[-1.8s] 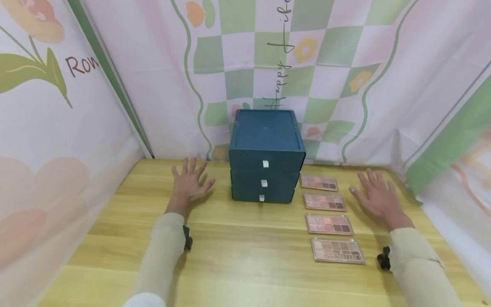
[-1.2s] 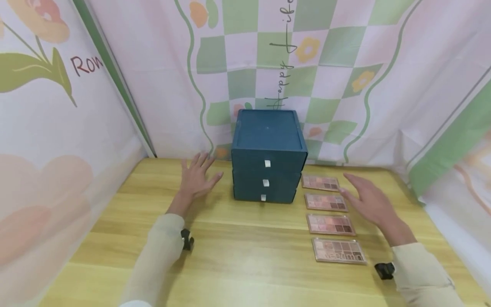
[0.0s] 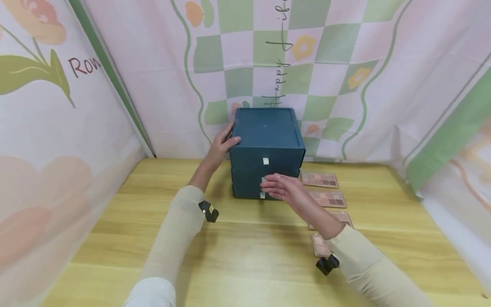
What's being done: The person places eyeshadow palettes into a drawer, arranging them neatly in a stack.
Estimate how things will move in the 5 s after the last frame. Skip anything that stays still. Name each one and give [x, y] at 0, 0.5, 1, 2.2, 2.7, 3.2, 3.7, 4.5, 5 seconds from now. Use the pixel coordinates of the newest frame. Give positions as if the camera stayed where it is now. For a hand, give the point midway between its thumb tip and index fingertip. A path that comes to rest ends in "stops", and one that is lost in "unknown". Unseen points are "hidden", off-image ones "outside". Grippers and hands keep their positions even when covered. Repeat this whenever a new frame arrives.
teal plastic drawer with white pull tab: [267, 158] [267, 157] [267, 157] [267, 161] [268, 163] [268, 166] [268, 168] [269, 172] [269, 175]
right hand: [280, 176] [272, 164] [270, 162] [272, 170] [272, 175] [273, 179] [273, 184] [273, 191] [273, 195]

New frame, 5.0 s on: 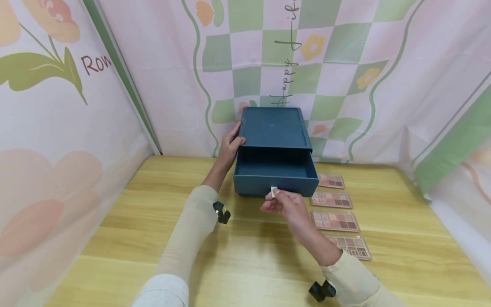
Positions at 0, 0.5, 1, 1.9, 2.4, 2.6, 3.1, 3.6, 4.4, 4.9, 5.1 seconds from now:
right hand: [280, 195] [281, 200] [280, 206] [280, 211] [283, 214] [297, 215] [323, 218] [343, 208] [352, 178] [356, 172] [354, 172]

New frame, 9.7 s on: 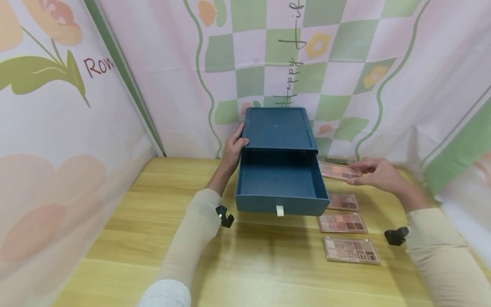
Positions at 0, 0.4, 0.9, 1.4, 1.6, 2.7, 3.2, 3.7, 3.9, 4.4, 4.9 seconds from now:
pink eyeshadow palette: [340, 171] [341, 166] [346, 160] [349, 157] [349, 156] [325, 156] [307, 158] [294, 162] [289, 163] [279, 168] [270, 176]
right hand: [360, 173] [365, 168] [371, 162] [373, 159] [374, 158] [349, 159] [332, 161] [317, 163] [312, 166] [301, 169] [291, 176]

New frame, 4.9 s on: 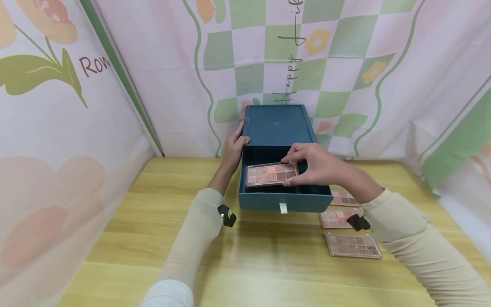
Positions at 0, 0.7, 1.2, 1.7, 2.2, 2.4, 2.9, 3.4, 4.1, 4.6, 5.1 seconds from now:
right hand: [292, 174] [288, 178] [289, 179] [299, 173] [313, 170] [319, 169] [343, 167] [359, 172] [365, 185] [363, 195] [362, 199]

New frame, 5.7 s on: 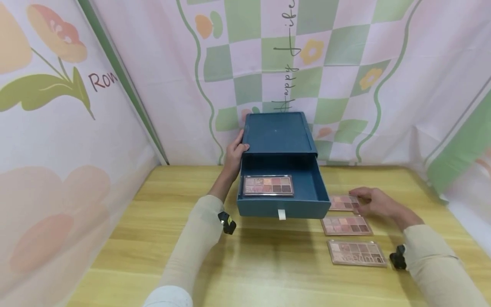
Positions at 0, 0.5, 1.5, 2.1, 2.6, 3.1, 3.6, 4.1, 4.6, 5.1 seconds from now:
pink eyeshadow palette: [342, 203] [342, 203] [343, 201] [342, 197] [342, 190] [343, 186] [345, 181] [347, 175] [349, 171] [349, 170]
right hand: [360, 202] [359, 203] [361, 202] [362, 198] [365, 192] [367, 189] [371, 185] [377, 180] [379, 175] [380, 172]

